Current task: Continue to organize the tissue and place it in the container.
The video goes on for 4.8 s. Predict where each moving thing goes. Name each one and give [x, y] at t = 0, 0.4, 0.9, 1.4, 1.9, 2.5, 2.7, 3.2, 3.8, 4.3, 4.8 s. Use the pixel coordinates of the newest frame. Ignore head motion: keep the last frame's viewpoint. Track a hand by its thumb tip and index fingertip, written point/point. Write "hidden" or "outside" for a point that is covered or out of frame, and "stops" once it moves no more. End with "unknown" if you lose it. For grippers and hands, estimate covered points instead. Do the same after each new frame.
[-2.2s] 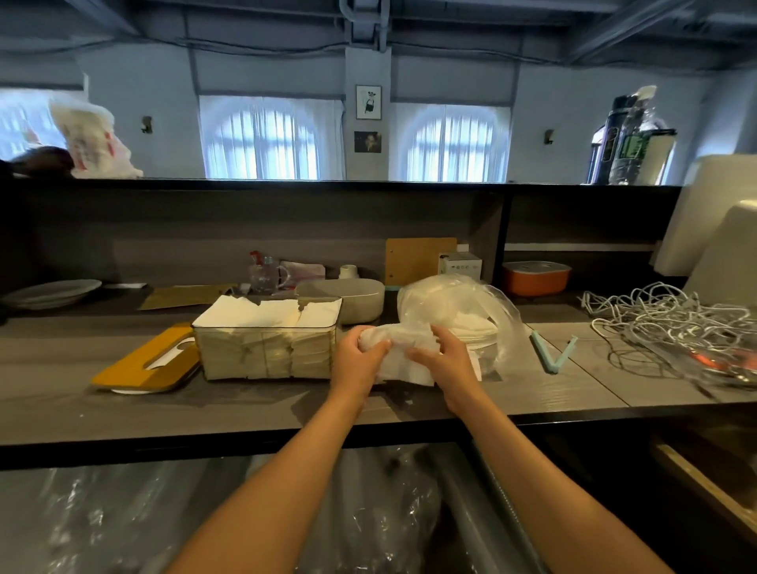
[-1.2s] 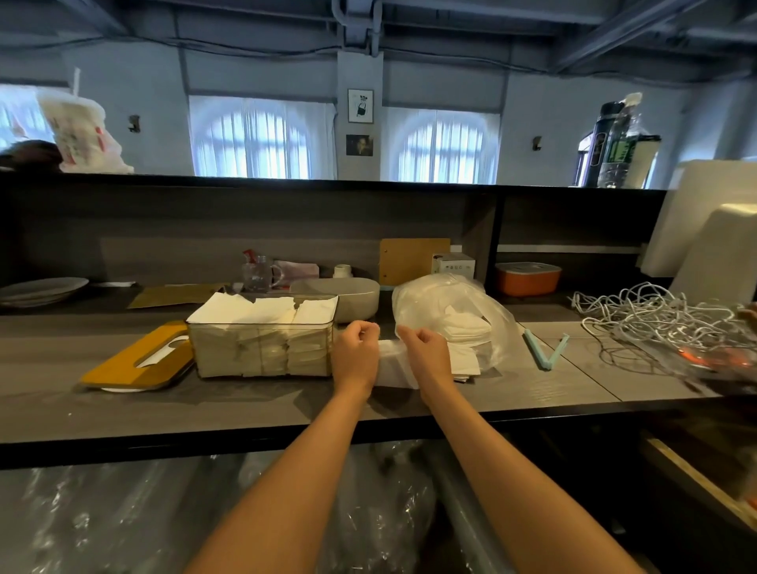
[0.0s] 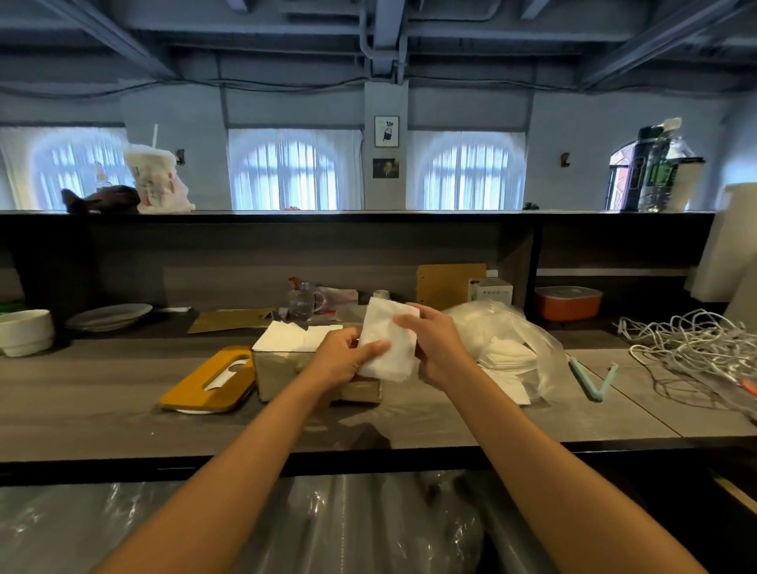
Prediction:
clear plastic bag of tissues: [506, 343] [506, 343] [506, 343] [506, 343] [505, 332] [507, 335] [511, 327] stops
stack of white tissues: [388, 340] [367, 318] [359, 338] stops
stack of white tissues: hidden hidden hidden hidden [504, 387] [499, 371] [507, 359] [494, 352] [492, 351] [479, 363] [486, 358]
left hand: [386, 339]/[381, 336] [320, 284]/[326, 304] [329, 292]/[331, 319] [328, 287]/[339, 317] [458, 326]/[476, 344] [462, 330]/[484, 348] [460, 328]/[488, 347] [487, 353]/[491, 359] [465, 326]/[498, 342] [461, 345]/[486, 350] [465, 346]/[489, 354]
right hand: [394, 315]/[402, 310] [376, 310]/[384, 310] [360, 317]/[360, 296] [361, 327]/[359, 328] [492, 320]/[480, 342] [490, 370]/[501, 382] [507, 346]/[510, 360] [496, 326]/[493, 328] [488, 347]/[486, 335] [473, 364]/[472, 349] [502, 336]/[498, 337]

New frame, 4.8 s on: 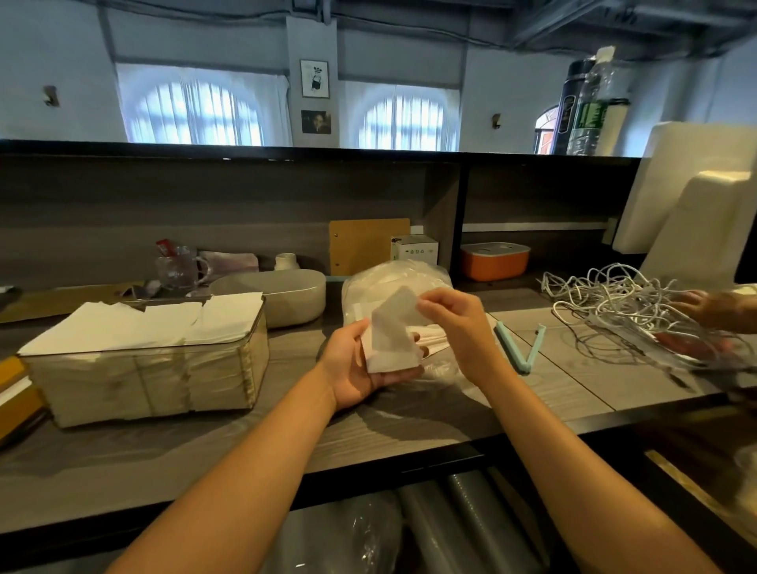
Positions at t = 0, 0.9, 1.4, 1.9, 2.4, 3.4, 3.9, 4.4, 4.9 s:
stack of white tissues: [393, 335] [357, 316] [358, 323] [354, 322] [370, 327] [381, 331] [385, 348] [372, 348] [371, 348]
left hand: [373, 319]/[403, 326] [364, 321]/[379, 305] [352, 305]/[378, 306] [346, 297]/[372, 298] [349, 290]/[390, 299] [364, 307]/[386, 308] [390, 330]/[402, 333] [348, 299]/[391, 312] [335, 297]/[391, 314]
right hand: [415, 304]/[410, 306] [412, 323]/[411, 313] [409, 337]/[400, 329] [430, 287]/[422, 279] [382, 283]/[373, 278] [395, 299]/[392, 305] [386, 302]/[390, 303] [419, 275]/[415, 270] [367, 331]/[361, 309]

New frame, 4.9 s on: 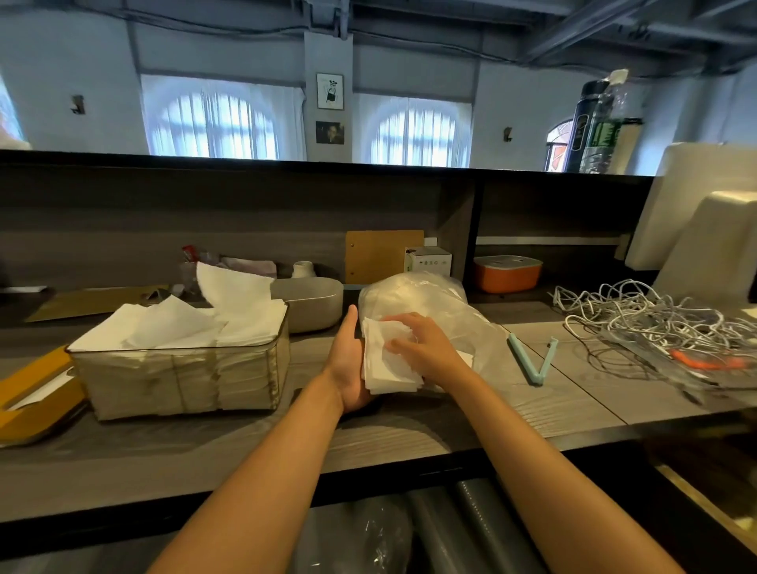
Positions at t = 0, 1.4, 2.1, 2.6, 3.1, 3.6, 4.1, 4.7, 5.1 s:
stack of white tissues: [389, 355] [360, 363] [357, 387] [339, 341] [212, 273] [183, 279] [156, 301] [165, 323] [178, 329]
left hand: [355, 305]/[407, 323] [339, 347]/[339, 341] [331, 336]/[343, 372] [302, 280]/[299, 337] [173, 279]/[173, 256] [72, 265]/[111, 292] [38, 258]/[83, 280] [121, 296]/[140, 314] [139, 335]/[157, 344]
right hand: [385, 339]/[379, 317] [378, 358]/[378, 334] [372, 337]/[365, 369] [337, 339]/[353, 296] [194, 264]/[214, 268] [166, 276]/[181, 277] [148, 293]/[149, 297] [147, 307]/[143, 310] [222, 275]/[225, 258]

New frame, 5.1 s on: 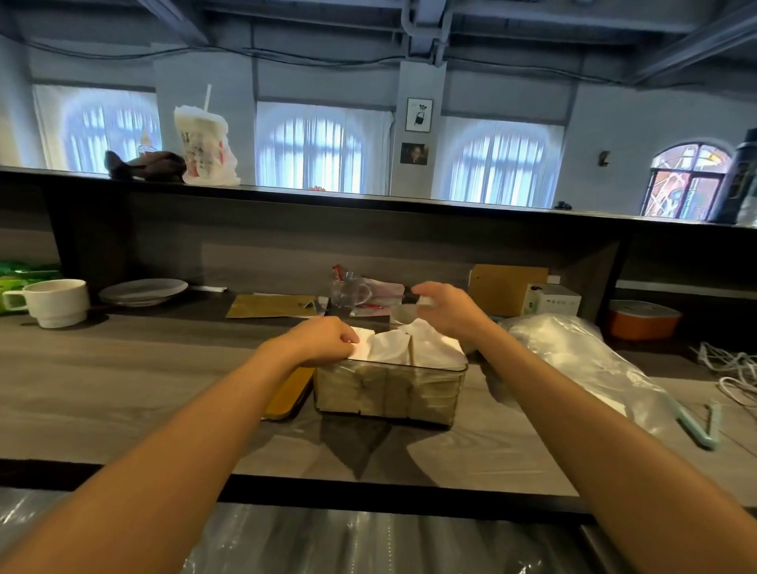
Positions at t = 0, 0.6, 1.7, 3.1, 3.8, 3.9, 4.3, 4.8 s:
clear plastic bag of tissues: [585, 367] [585, 367] [585, 367] [585, 367] [573, 372] [582, 371] [583, 365] [601, 376]
stack of white tissues: [360, 343] [341, 336] stops
small stack of white tissues: [602, 413] [602, 413] [602, 413] [602, 413] [602, 413] [602, 413] [586, 406] [613, 382]
left hand: [349, 348]/[356, 356] [404, 310]/[408, 330] [435, 324]/[435, 362] [391, 341]/[386, 336] [532, 343]/[552, 361] [561, 363]/[574, 375] [570, 366]/[580, 384] [543, 350]/[570, 379]
right hand: [414, 306]/[410, 290] [436, 335]/[435, 318] [452, 286]/[443, 301] [409, 339]/[407, 341] [597, 339]/[577, 351] [608, 362]/[592, 373] [578, 413]/[590, 387] [598, 368]/[598, 357]

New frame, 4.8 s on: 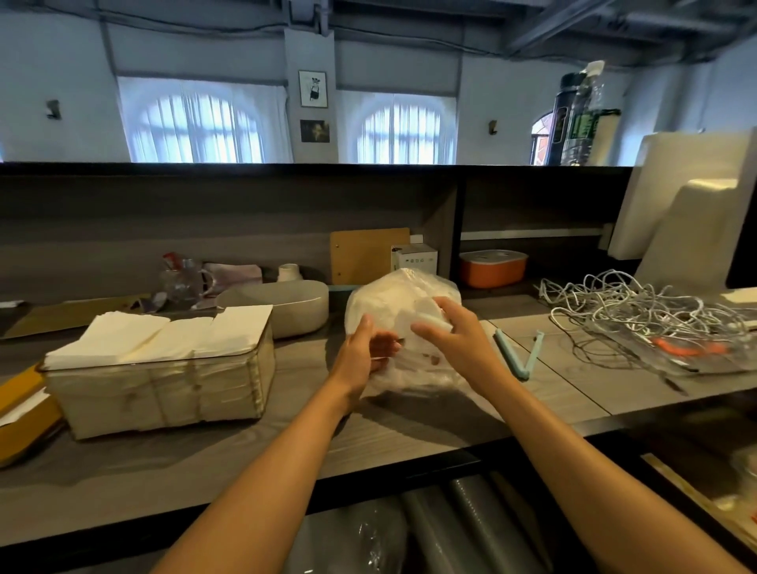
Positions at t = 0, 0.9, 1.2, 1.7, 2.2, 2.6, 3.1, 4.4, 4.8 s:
small stack of white tissues: [423, 331] [373, 353] [344, 350] [337, 373] [337, 387] [341, 393] [334, 397] [278, 360] [135, 304]
left hand: [364, 311]/[397, 336] [358, 339]/[349, 326] [289, 330]/[322, 338] [327, 353]/[327, 348] [302, 341]/[313, 353] [315, 345]/[328, 360] [302, 341]/[308, 382] [273, 318]/[275, 337] [153, 302]/[155, 272]
right hand: [411, 320]/[413, 308] [395, 339]/[392, 333] [368, 338]/[363, 317] [360, 357]/[361, 329] [357, 340]/[356, 336] [356, 346]/[350, 351] [344, 373]/[338, 358] [306, 344]/[312, 308] [185, 282]/[195, 280]

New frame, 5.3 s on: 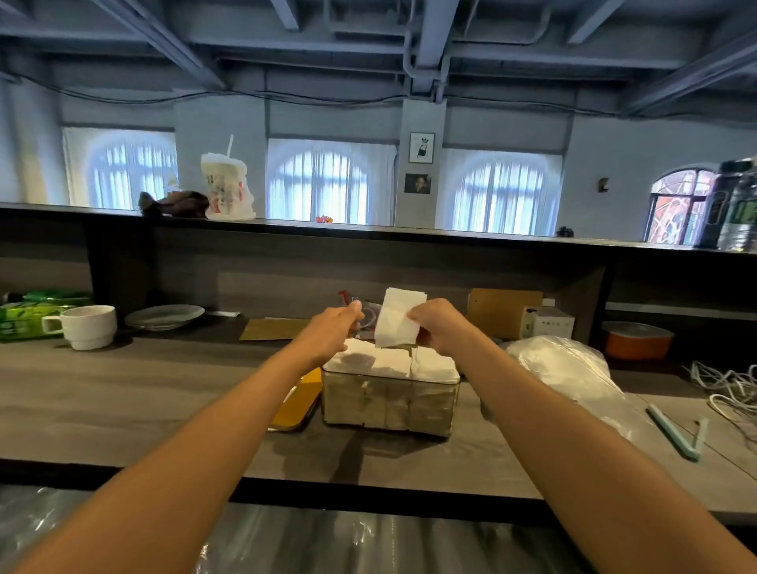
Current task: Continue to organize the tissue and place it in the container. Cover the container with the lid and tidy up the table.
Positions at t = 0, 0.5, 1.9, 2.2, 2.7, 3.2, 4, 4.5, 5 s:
yellow slotted lid: [299, 400] [299, 400] [299, 400] [299, 400] [266, 386] [221, 383] [358, 312] [395, 321] [392, 355]
small stack of white tissues: [399, 317] [387, 358] [384, 361] [384, 361] [384, 361] [384, 361] hidden hidden hidden
left hand: [356, 302]/[365, 317] [358, 311]/[360, 335] [314, 273]/[348, 295] [231, 338]/[260, 354] [224, 369]/[230, 384] [223, 376]/[206, 372] [310, 306]/[301, 304] [359, 293]/[344, 301] [358, 324]/[339, 328]
right hand: [407, 316]/[411, 316] [389, 340]/[399, 322] [373, 293]/[363, 297] [289, 363]/[280, 372] [260, 385]/[266, 411] [256, 380]/[249, 397] [412, 321]/[424, 315] [433, 309]/[450, 300] [429, 354]/[445, 355]

